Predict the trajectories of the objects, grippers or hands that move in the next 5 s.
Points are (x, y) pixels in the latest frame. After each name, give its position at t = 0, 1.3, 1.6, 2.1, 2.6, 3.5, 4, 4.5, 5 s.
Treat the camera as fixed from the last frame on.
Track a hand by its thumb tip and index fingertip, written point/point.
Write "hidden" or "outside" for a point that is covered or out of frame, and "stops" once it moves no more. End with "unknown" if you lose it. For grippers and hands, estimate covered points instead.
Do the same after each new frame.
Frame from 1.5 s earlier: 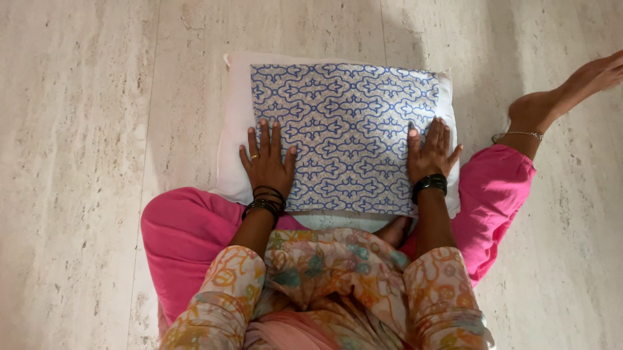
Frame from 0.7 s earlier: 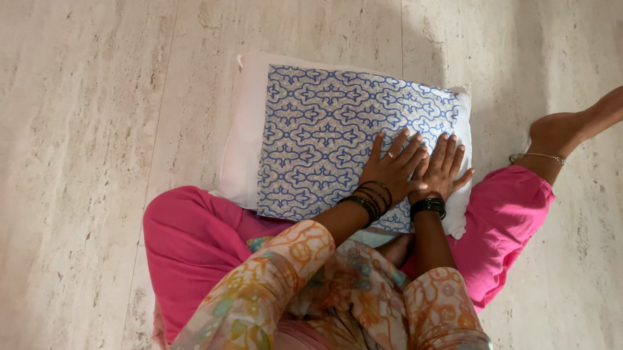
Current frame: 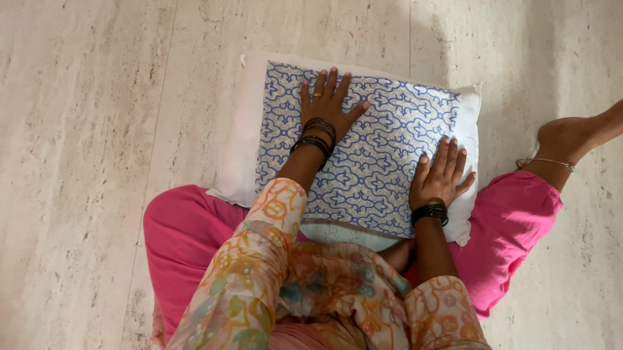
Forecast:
white pillow with blue patterned cover: (350, 148) (350, 148) (350, 148) (350, 148) (350, 148) (350, 144) (346, 134) (353, 131) (353, 134)
left hand: (369, 106)/(347, 73) (417, 198)/(414, 159) (394, 194)/(398, 162) (340, 167)/(328, 136) (319, 157)/(294, 125) (328, 191)/(324, 149) (316, 198)/(320, 149) (305, 194)/(300, 135) (303, 195)/(297, 136)
right hand: (426, 157)/(447, 138) (425, 157)/(445, 141) (424, 159)/(444, 143) (427, 158)/(446, 143) (428, 161)/(447, 145) (372, 175)/(397, 148) (345, 202)/(359, 151) (377, 205)/(412, 146) (394, 213)/(436, 158)

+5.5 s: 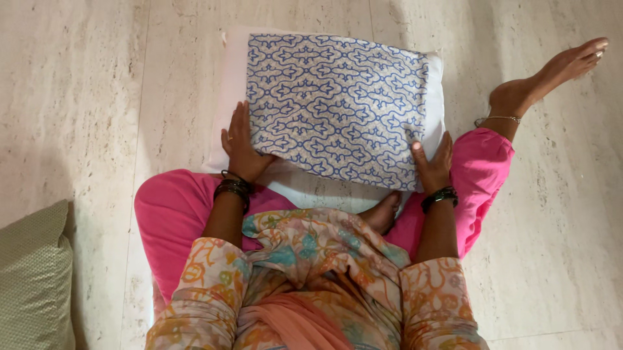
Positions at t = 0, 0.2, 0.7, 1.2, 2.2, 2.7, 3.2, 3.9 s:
white pillow with blue patterned cover: (331, 109) (335, 111) (338, 115) (364, 134) outside outside hidden hidden
green checked pillowcase: (31, 287) (31, 287) (31, 287) (31, 287) (31, 287) (31, 287) (31, 287) (75, 312)
left hand: (281, 151)/(247, 108) (235, 144)/(231, 120) (242, 131)/(223, 126) (244, 127)/(253, 123) (498, 345)/(513, 301) (418, 284)/(421, 257) (141, 302)/(39, 313) (169, 268)/(149, 239)
right hand: (412, 146)/(449, 133) (406, 148)/(446, 136) (414, 144)/(445, 143) (434, 159)/(434, 144) outside (420, 226)/(428, 208) (230, 308)/(211, 293) (225, 279)/(216, 236)

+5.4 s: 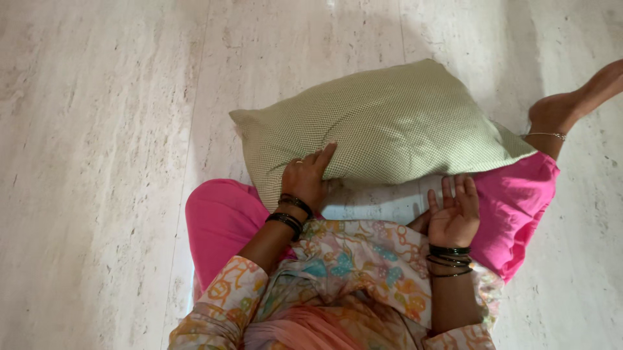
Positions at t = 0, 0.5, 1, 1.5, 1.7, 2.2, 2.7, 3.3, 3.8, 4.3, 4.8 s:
green checked pillowcase: (375, 126) (349, 78) (308, 77) (297, 79) (298, 78) (312, 83) (317, 78) (324, 88) (339, 113) (381, 124) (367, 86)
plain white pillow: hidden (344, 158) (350, 133) (348, 143) (350, 149) (349, 170) (326, 183) (315, 175) (358, 198) (394, 215) (357, 174)
left hand: (330, 176)/(334, 139) (291, 104)/(297, 99) (294, 136)/(274, 139) (321, 181)/(295, 152) (322, 183)/(302, 148) (286, 161)/(293, 156) (267, 146)/(265, 129) (352, 190)/(366, 155) (339, 213)/(353, 201) (375, 226)/(399, 214) (342, 184)/(360, 162)
right hand: (462, 191)/(469, 177) (431, 187)/(435, 178) (390, 178)/(407, 159) (340, 187)/(344, 179) (337, 195)/(340, 198) (340, 213)/(330, 209) (409, 168)/(402, 166) (389, 177)/(389, 169) (424, 172)/(426, 164) (467, 182)/(476, 177) (410, 172)/(416, 169)

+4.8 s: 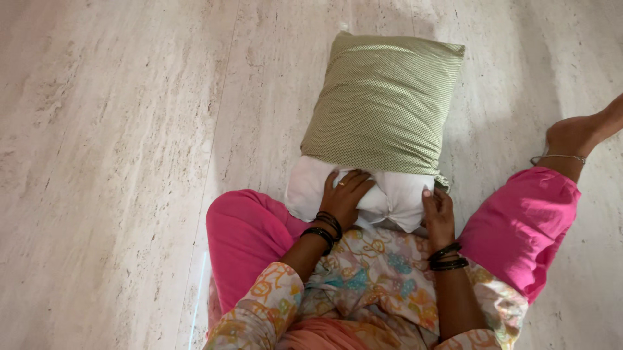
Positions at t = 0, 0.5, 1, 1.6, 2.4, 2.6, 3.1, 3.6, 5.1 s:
green checked pillowcase: (385, 105) (383, 104) (395, 129) (406, 148) (414, 135) (407, 135) (351, 138) (386, 168) (405, 158)
plain white pillow: (370, 192) (343, 184) (302, 178) (304, 185) (305, 145) (301, 138) (238, 135) (242, 154) (266, 160)
left hand: (354, 201)/(373, 181) (319, 192)/(330, 157) (296, 177)/(290, 162) (303, 178)/(300, 163) (330, 179)/(311, 164) (312, 170)/(295, 161) (237, 155)/(230, 152) (214, 157)/(205, 152) (250, 130)/(246, 120)
right hand: (426, 193)/(432, 190) (386, 205)/(405, 183) (349, 234)/(360, 206) (342, 261)/(349, 259) (359, 220)/(356, 207) (392, 201)/(388, 195) (474, 194)/(460, 193) (576, 229)/(556, 226) (499, 192)/(488, 177)

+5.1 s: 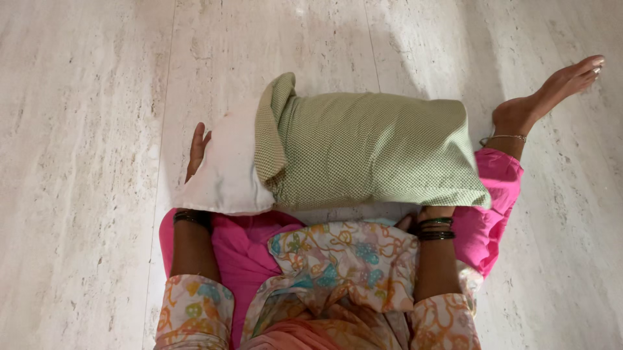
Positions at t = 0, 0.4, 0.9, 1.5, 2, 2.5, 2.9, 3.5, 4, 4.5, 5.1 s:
green checked pillowcase: (370, 151) (366, 140) (381, 156) (374, 169) (366, 172) (437, 156) (400, 149) (378, 151) (375, 160) (336, 144) (319, 134)
plain white pillow: (226, 167) (218, 157) (229, 169) (229, 168) (240, 167) (255, 157) (261, 141) (244, 132) (254, 133) (202, 125) (194, 133)
left hand: (204, 138)/(199, 126) (212, 152)/(218, 145) (223, 167)/(215, 155) (198, 151)/(187, 143) (214, 149)/(222, 155) (217, 154)/(200, 137) (201, 153)/(216, 143) (217, 157)/(222, 151) (244, 160)/(246, 163) (206, 160)/(204, 156) (198, 166)/(186, 163)
right hand: (458, 177)/(448, 163) (448, 175)/(457, 155) (524, 203)/(516, 183) (474, 176)/(527, 168) (417, 173)/(433, 175) (451, 176)/(460, 159) (447, 184)/(451, 170) (428, 211)/(431, 184) (450, 183)/(458, 176) (437, 188)/(413, 177) (403, 184)/(387, 199)

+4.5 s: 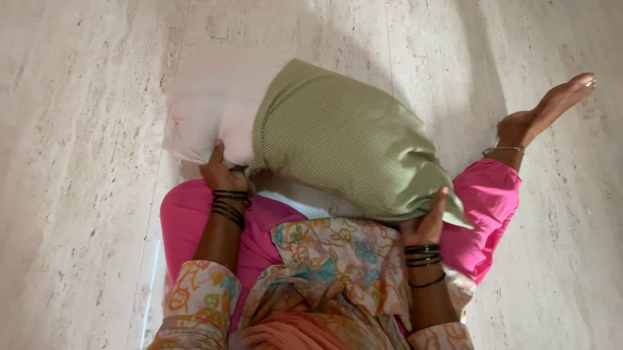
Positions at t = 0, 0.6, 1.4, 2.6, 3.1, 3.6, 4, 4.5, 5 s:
green checked pillowcase: (350, 141) (334, 129) (411, 179) (352, 183) (347, 183) (342, 190) (354, 189) (510, 218) (380, 154)
plain white pillow: (219, 105) (211, 113) (255, 134) (250, 114) (247, 115) (255, 115) (224, 115) (252, 132) (303, 103)
left hand: (219, 142)/(216, 137) (211, 146)/(198, 142) (192, 144)/(179, 137) (250, 149)/(230, 148) (251, 148)/(234, 146) (253, 145)/(250, 147) (204, 141)/(211, 143) (268, 155)/(257, 149) (313, 189)/(318, 186)
right hand: (447, 194)/(423, 182) (414, 187)/(395, 201) (580, 243)/(557, 246) (349, 212)/(358, 204) (414, 163)/(412, 137) (392, 191)/(399, 182) (472, 219)/(467, 212) outside (338, 204)/(334, 182)

